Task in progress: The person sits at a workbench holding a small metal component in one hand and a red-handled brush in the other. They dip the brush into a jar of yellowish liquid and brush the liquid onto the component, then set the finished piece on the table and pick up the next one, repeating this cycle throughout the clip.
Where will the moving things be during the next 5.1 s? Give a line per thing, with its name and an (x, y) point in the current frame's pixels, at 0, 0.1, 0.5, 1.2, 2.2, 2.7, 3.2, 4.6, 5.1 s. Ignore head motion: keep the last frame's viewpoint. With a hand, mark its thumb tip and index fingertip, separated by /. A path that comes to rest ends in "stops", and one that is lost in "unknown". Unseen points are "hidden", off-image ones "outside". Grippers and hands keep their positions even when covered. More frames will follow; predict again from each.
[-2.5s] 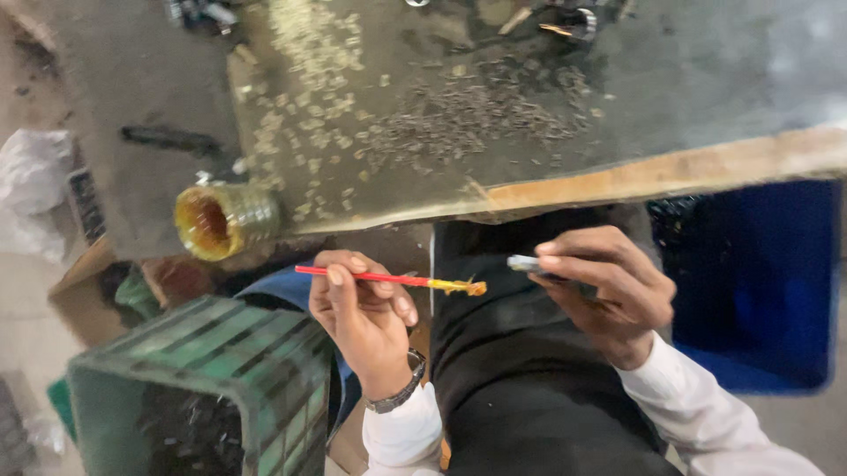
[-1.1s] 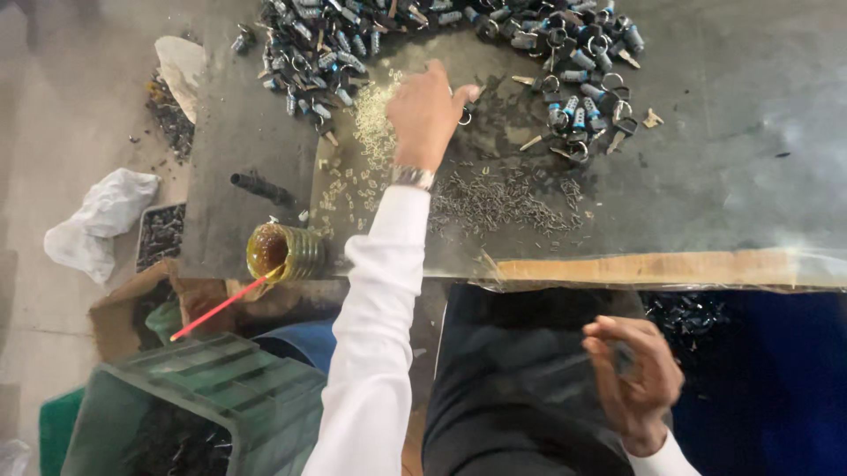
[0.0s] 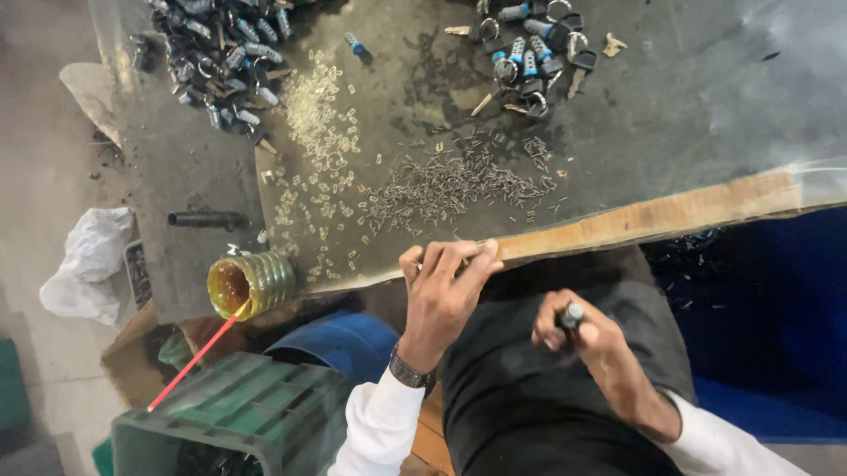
red-handled brush: (199, 357) (199, 357) (199, 357) (199, 357) (199, 357) (195, 378) (337, 338) (381, 328) (255, 375)
lock cylinder with keys: (569, 320) (557, 309) (540, 307) (529, 314) (535, 335) (499, 318) (470, 296) (487, 293) (555, 295)
left hand: (501, 267)/(495, 240) (492, 270)/(489, 258) (497, 308)/(495, 301) (506, 313)/(497, 303) (384, 328)/(382, 315) (182, 397)/(186, 382) (298, 357)/(315, 342) (350, 341)/(357, 331) (230, 404)/(244, 384)
right hand: (567, 325)/(551, 335) (563, 319)/(535, 311) (547, 304)/(514, 297) (528, 324)/(541, 303) (534, 336)/(528, 317) (501, 333)/(498, 303) (472, 312)/(491, 294) (481, 304)/(504, 303) (559, 304)/(579, 298)

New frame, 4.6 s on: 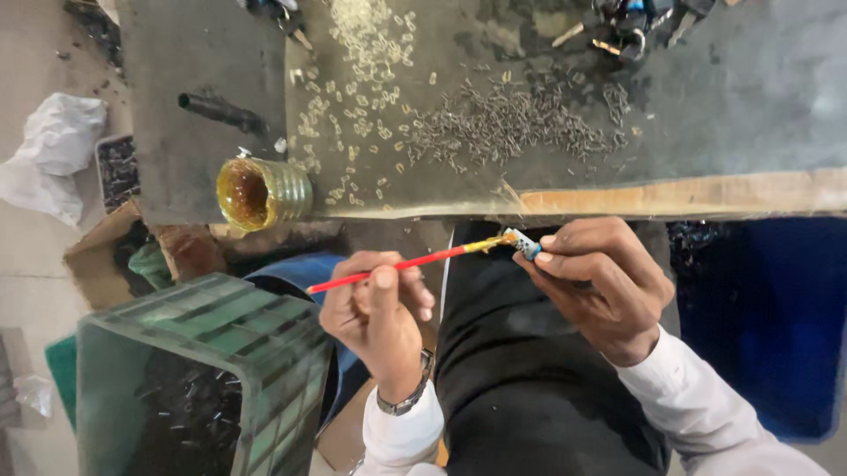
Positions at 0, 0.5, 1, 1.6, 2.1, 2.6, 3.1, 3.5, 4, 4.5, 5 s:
red-handled brush: (410, 263) (270, 289) (197, 246) stops
lock cylinder with keys: (527, 246) (582, 262) hidden hidden hidden hidden hidden hidden hidden hidden hidden
lock cylinder with keys: hidden hidden hidden hidden hidden hidden (660, 256) (564, 278) (566, 269) (556, 265) (549, 266)
left hand: (376, 271)/(381, 262) (238, 315)/(253, 297) (358, 263)/(341, 249) (477, 266)/(476, 257) (472, 258)/(471, 249) (466, 257)/(465, 247) (570, 226)/(569, 179) (527, 265)/(527, 254) (530, 263)/(528, 254) (547, 264)/(544, 254) (542, 268)/(538, 256)
right hand: (520, 256)/(551, 257) (587, 271)/(612, 268) (706, 272)/(721, 267) (569, 25)/outside outside outside (672, 262)/(631, 253) (560, 290)/(564, 274) (583, 259)/(551, 256) (576, 265)/(556, 270) (568, 264)/(552, 269)

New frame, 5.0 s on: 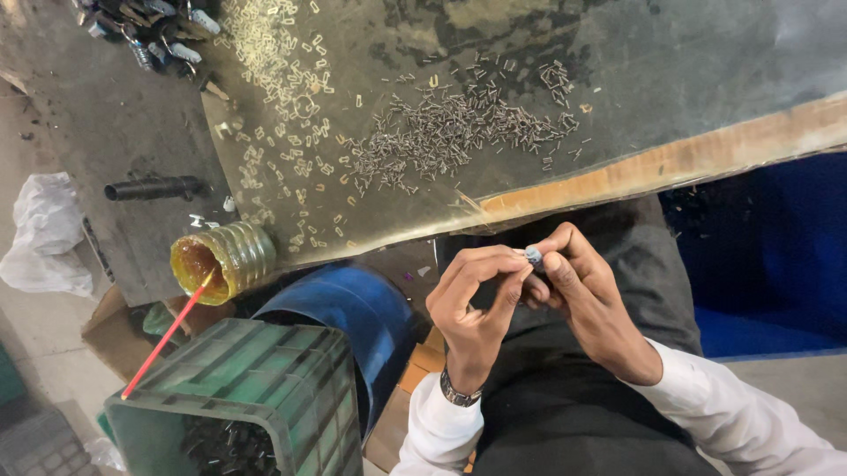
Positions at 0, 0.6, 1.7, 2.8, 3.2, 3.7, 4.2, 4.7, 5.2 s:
red-handled brush: (169, 332) (169, 332) (346, 306) (371, 292) (307, 315) (175, 331) stops
lock cylinder with keys: (533, 258) (545, 282) (480, 264) (489, 264) (509, 260) (699, 207) hidden hidden hidden
lock cylinder with keys: hidden hidden hidden hidden hidden hidden hidden outside (615, 6)
left hand: (523, 268)/(515, 259) (485, 280)/(479, 272) (294, 329)/(313, 313) (333, 304)/(347, 295) (255, 350)/(275, 332) (292, 310)/(279, 302) (497, 198)/(505, 175) (590, 204)/(577, 155) (578, 208)/(564, 158)
right hand: (553, 253)/(538, 260) (550, 285)/(543, 277) (495, 277)/(489, 264) (499, 274)/(495, 260) (523, 272)/(515, 258) (686, 215)/(700, 185) (592, 4)/outside (645, 7)/outside (649, 74)/(653, 14)

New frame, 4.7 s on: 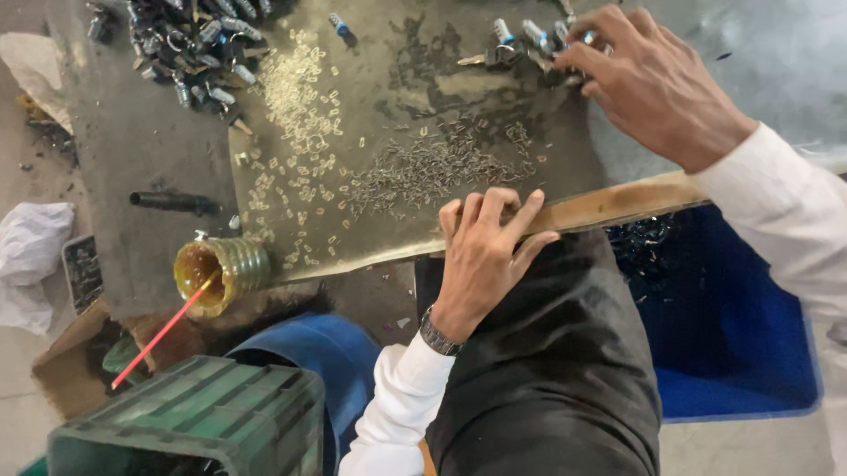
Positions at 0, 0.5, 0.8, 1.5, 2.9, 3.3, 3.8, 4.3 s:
lock cylinder with keys: (540, 40) (561, 89) (560, 84) (589, 245) (519, 290) (514, 300) stops
lock cylinder with keys: hidden (598, 108) (597, 102) (594, 88) stops
lock cylinder with keys: (566, 37) (590, 67) (592, 70) (598, 78) stops
left hand: (549, 240)/(537, 198) (540, 243)/(527, 200) (532, 243)/(533, 229) (486, 290)/(483, 285) (495, 293)/(485, 282) (500, 298)/(489, 287) (500, 301)/(488, 293) (497, 305)/(485, 297)
right hand: (586, 93)/(562, 61) (589, 139)/(589, 96) (558, 107)/(572, 78) (595, 249)/(596, 239) (518, 302)/(536, 286) (513, 314)/(531, 302) (517, 311)/(528, 304) (521, 305)/(522, 302)

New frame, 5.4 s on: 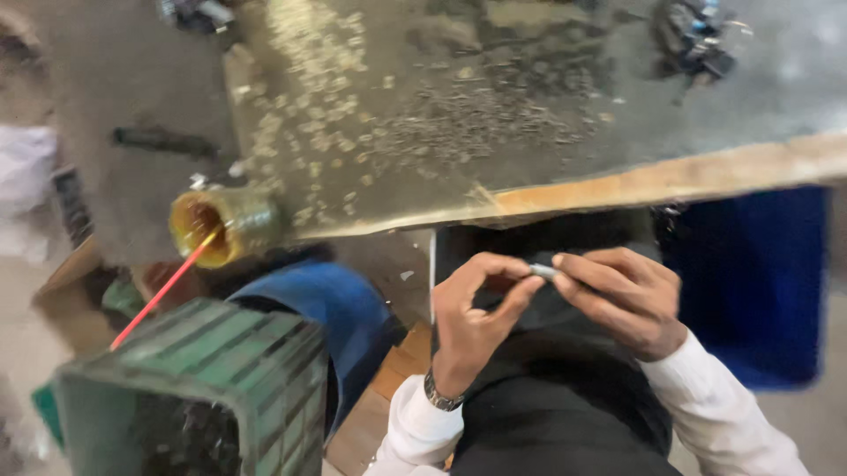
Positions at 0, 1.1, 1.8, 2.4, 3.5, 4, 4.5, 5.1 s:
red-handled brush: (165, 288) (265, 313) (422, 275) (418, 270) (164, 285) stops
lock cylinder with keys: (545, 271) (494, 273) (536, 254) (529, 256) hidden hidden hidden hidden
left hand: (538, 279)/(525, 266) (216, 345)/(238, 322) (369, 283)/(384, 272) (368, 280)/(382, 271) (386, 226)/(383, 217) (418, 202)/(433, 164) (460, 213)/(440, 185) (448, 212)/(436, 199)
right hand: (566, 281)/(569, 278) (509, 281)/(509, 252) (543, 263)/(563, 241) (539, 264)/(556, 248) (745, 208)/(764, 192) (674, 87)/(686, 57) (652, 102)/(694, 78) (645, 94)/(679, 69)

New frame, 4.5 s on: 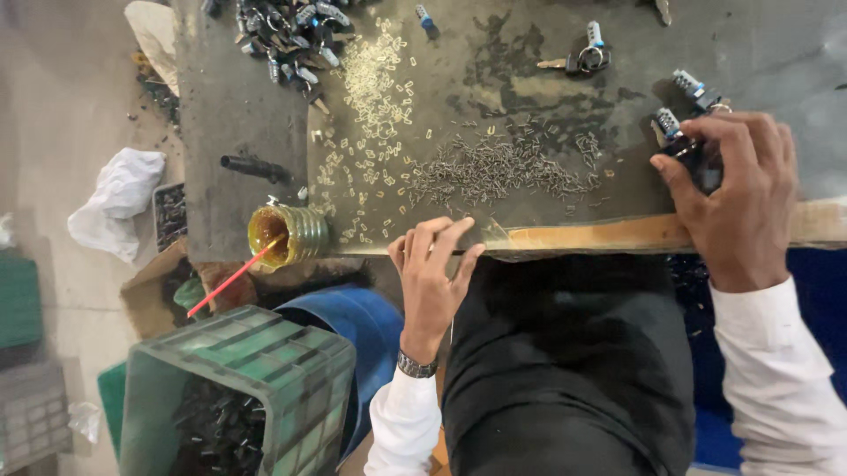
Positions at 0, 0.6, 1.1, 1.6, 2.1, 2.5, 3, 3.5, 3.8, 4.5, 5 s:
left hand: (481, 246)/(465, 220) (471, 245)/(461, 233) (472, 245)/(467, 237) (497, 250)/(492, 247) (515, 251)/(509, 246) (501, 269)/(493, 261) (494, 264)/(498, 261) (501, 250)/(508, 247) (511, 257)/(504, 244) (495, 250)/(494, 250) (491, 262)/(492, 262)
right hand: (662, 164)/(697, 146) (650, 157)/(679, 137) (659, 158)/(677, 145) (643, 231)/(645, 221) (543, 244)/(539, 243) (530, 260)/(528, 257) (510, 265)/(512, 258) (535, 253)/(537, 252) (537, 248)/(537, 252) (542, 221)/(545, 211) (685, 136)/(702, 121)

